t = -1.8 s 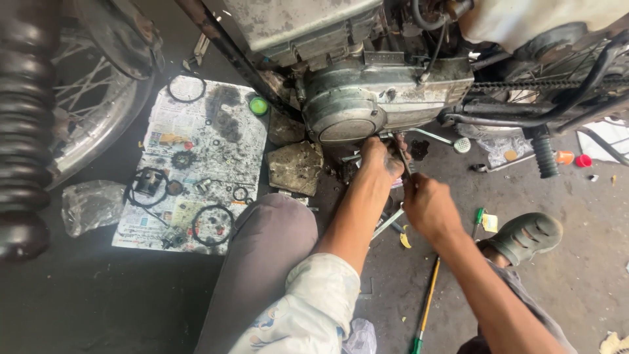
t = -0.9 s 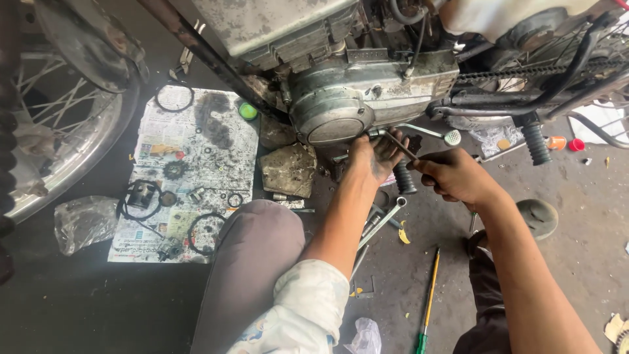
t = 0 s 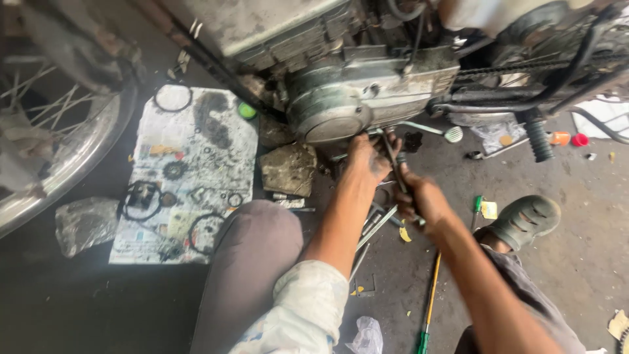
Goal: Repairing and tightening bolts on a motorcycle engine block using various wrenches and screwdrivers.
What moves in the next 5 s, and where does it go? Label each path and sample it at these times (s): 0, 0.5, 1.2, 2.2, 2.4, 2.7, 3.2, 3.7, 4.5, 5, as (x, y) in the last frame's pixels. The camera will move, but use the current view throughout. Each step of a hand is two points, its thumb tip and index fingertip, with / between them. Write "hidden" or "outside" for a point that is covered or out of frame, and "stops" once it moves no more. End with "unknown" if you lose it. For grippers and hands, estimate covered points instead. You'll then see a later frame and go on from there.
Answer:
offset ring wrench: (400, 178) (406, 164) (389, 174) (412, 157) (411, 143) (408, 159) (391, 171) (394, 171) (403, 123) (406, 164)
left hand: (364, 132)/(381, 134) (356, 134)/(379, 132) (357, 132)/(379, 130) (357, 136)/(374, 137) (357, 136)/(375, 135) (354, 136)/(376, 131) (352, 133)/(374, 131) (350, 132)/(371, 131) (353, 141)/(370, 138) (353, 138)/(368, 141)
right hand: (404, 165)/(407, 192) (399, 142)/(409, 151) (394, 172)/(390, 181) (407, 138)/(403, 137) (404, 125)/(400, 126) (400, 144)/(392, 140) (388, 167)/(391, 168) (386, 158)/(387, 165) (399, 104)/(403, 110) (391, 142)/(387, 149)

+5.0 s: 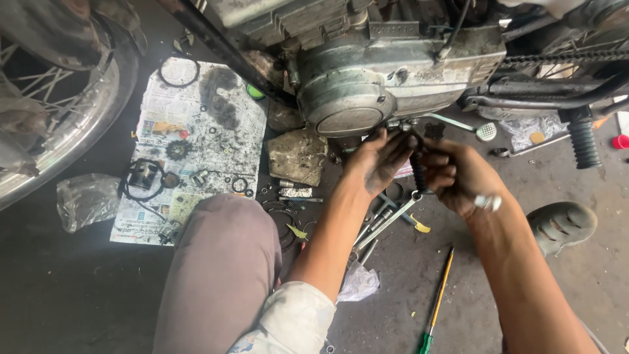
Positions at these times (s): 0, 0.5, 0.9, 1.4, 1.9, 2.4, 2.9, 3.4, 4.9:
offset ring wrench: (447, 167) (409, 182) (400, 176) (407, 178) (423, 174) (436, 172) (428, 174) (417, 159) (410, 131)
left hand: (383, 130)/(399, 134) (361, 149)/(337, 149) (356, 144)/(359, 176) (357, 150)/(347, 154) (391, 147)/(371, 126) (385, 141)/(374, 126) (373, 137)/(364, 128) (380, 130)/(374, 137) (380, 130)/(378, 142)
right hand: (431, 139)/(426, 147) (414, 160)/(407, 166) (413, 157)/(407, 163) (412, 159)/(414, 173) (421, 159)/(418, 165) (426, 157)/(424, 164) (424, 158)/(422, 169) (407, 142)/(421, 161) (418, 136)/(423, 141)

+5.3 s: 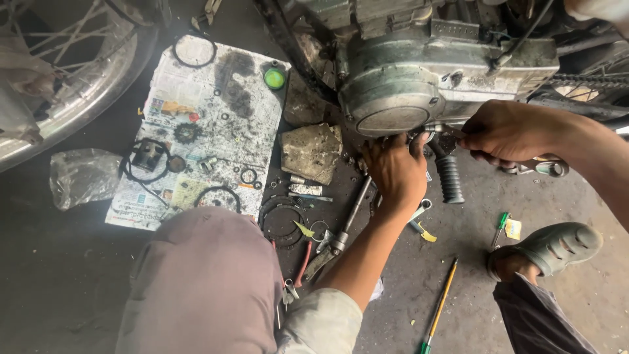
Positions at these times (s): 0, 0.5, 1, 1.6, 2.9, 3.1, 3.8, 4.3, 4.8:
offset ring wrench: (493, 146) (467, 187) (458, 191) (525, 203) (370, 340) stops
T-handle socket wrench: (413, 225) (413, 225) (413, 225) (413, 225) (418, 253) (472, 273) outside hidden hidden
left hand: (422, 133)/(406, 136) (424, 138)/(418, 136) (427, 136)/(411, 134) (401, 150)/(398, 133) (321, 344)/(327, 322) (331, 345)/(344, 322) (338, 341)/(361, 301) outside/(317, 295) (314, 341)/(325, 292)
right hand: (454, 145)/(477, 159) (447, 184)/(450, 187) (445, 179)/(445, 173) (503, 183)/(504, 203) (394, 270)/(385, 281) (448, 295)/(446, 317) outside unknown

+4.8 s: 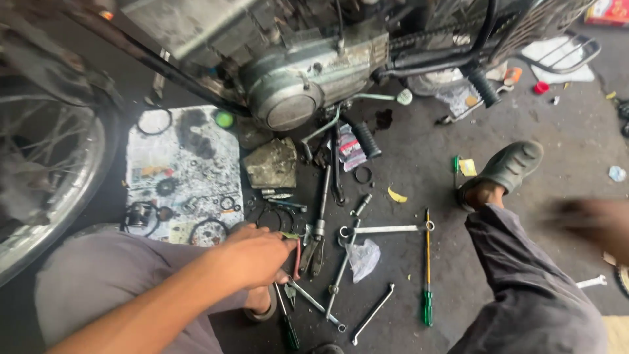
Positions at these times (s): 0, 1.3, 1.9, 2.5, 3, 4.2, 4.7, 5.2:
offset ring wrench: (374, 314) (395, 214) (381, 174) (328, 162) (344, 161) (387, 178) (383, 172) (369, 155)
left hand: (289, 286)/(294, 253) (321, 238)/(314, 225) (376, 158)/(372, 168) (327, 132)/(340, 151) (347, 116)/(358, 138) (365, 124)/(382, 147) (365, 120)/(385, 142) (356, 114)/(366, 139)

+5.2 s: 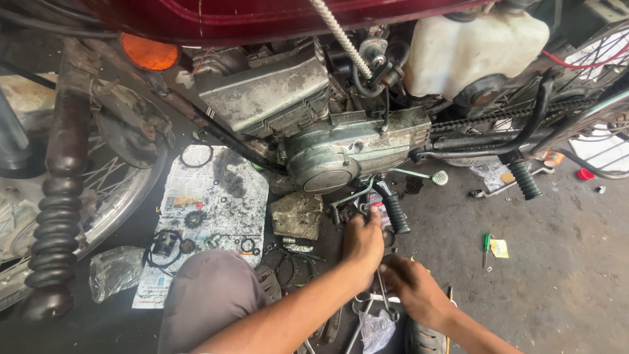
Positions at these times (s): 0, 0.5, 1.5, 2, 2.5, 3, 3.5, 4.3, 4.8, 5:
offset ring wrench: (378, 267) (388, 261) (394, 220) (383, 220) (375, 219) (408, 217) (384, 219) (409, 217) (389, 219) (382, 219)
left hand: (370, 208)/(376, 229) (381, 214)/(384, 205) (362, 204)/(361, 206) (335, 204)/(332, 205) stops
right hand: (381, 273)/(375, 267) (397, 265)/(385, 265) (380, 200)/(383, 184) (377, 201)/(384, 197) (370, 198)/(379, 194) (380, 191)/(380, 187) (376, 197)/(385, 196) (379, 187)/(385, 190) (376, 195)/(386, 195) (375, 195)/(383, 193)

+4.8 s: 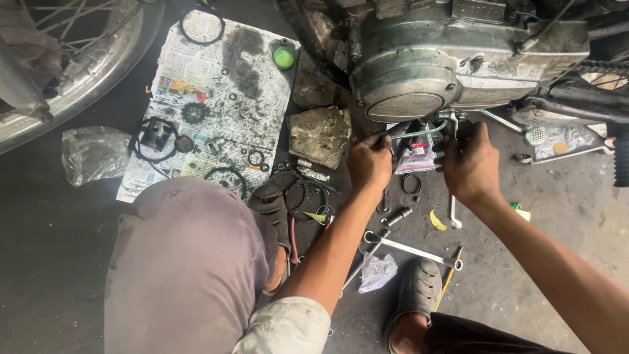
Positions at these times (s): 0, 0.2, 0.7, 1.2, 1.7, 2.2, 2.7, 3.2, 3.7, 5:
offset ring wrench: (453, 172) (444, 170) (477, 176) (454, 175) (453, 167) (486, 173) (461, 175) (455, 165) (494, 173) (484, 180)
right hand: (448, 138)/(460, 140) (445, 137)/(457, 136) (455, 124)/(459, 129) (448, 130)/(456, 137) (451, 129)/(454, 131) (463, 121)/(458, 126) (465, 141)/(449, 156) (456, 136)/(444, 154) (471, 125)/(466, 135) (478, 134)/(470, 148)

